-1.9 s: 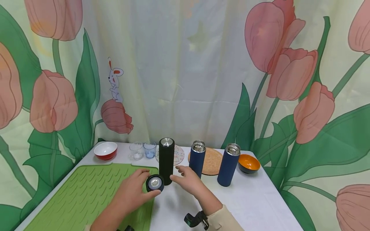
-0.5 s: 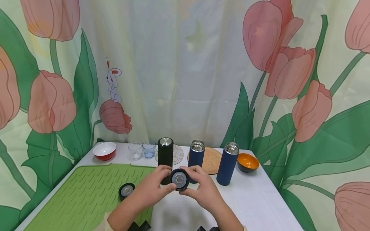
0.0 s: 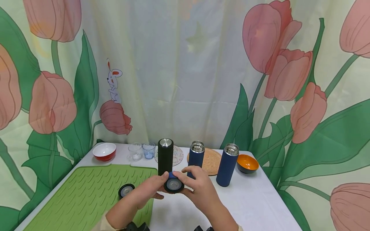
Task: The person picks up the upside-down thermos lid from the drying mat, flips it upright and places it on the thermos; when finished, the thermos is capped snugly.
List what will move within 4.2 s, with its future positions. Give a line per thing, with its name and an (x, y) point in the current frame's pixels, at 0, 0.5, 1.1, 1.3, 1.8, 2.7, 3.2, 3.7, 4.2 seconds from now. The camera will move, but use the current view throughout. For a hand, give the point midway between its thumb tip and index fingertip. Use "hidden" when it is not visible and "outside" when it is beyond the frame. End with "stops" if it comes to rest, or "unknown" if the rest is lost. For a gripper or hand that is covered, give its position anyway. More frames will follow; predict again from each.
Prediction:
navy thermos lid with black top: (174, 184) (173, 185) (171, 178) (174, 179) (176, 179) (190, 161) (195, 146) stops
left hand: (175, 179) (176, 180) (174, 179) (177, 181) (180, 183) (194, 162) (200, 147) stops
right hand: (177, 183) (177, 184) (180, 177) (180, 179) (179, 182) (197, 159) stops

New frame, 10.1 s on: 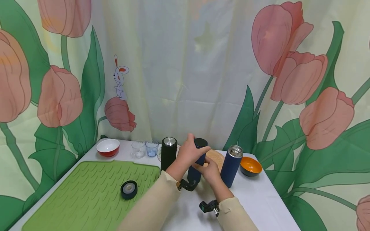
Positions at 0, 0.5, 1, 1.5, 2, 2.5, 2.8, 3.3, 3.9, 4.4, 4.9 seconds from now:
left hand: (204, 143) (205, 143) (205, 143) (205, 146) (206, 146) (206, 145) (205, 145) (205, 145) (194, 174) (152, 178) (131, 191)

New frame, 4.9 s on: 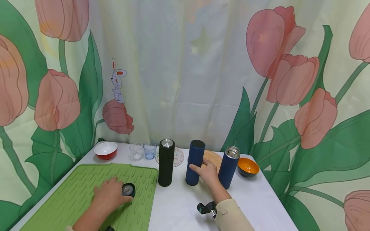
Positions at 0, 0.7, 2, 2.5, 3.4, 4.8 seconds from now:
navy thermos lid with silver top: (128, 191) (130, 191) (178, 189) (184, 188) (186, 191) (182, 187)
left hand: (129, 193) (131, 191) (181, 191) (188, 190) (187, 193) (185, 189)
right hand: (197, 161) (197, 161) (200, 172) (193, 189) (187, 192) (192, 181)

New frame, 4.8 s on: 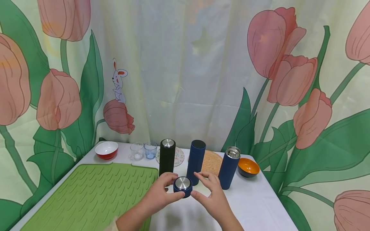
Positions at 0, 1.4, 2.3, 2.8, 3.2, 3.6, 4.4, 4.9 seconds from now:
navy thermos lid with silver top: (183, 187) (193, 187) (232, 155) (234, 148) stops
left hand: (186, 189) (198, 188) (236, 156) (239, 150) stops
right hand: (193, 181) (240, 164) (232, 169) stops

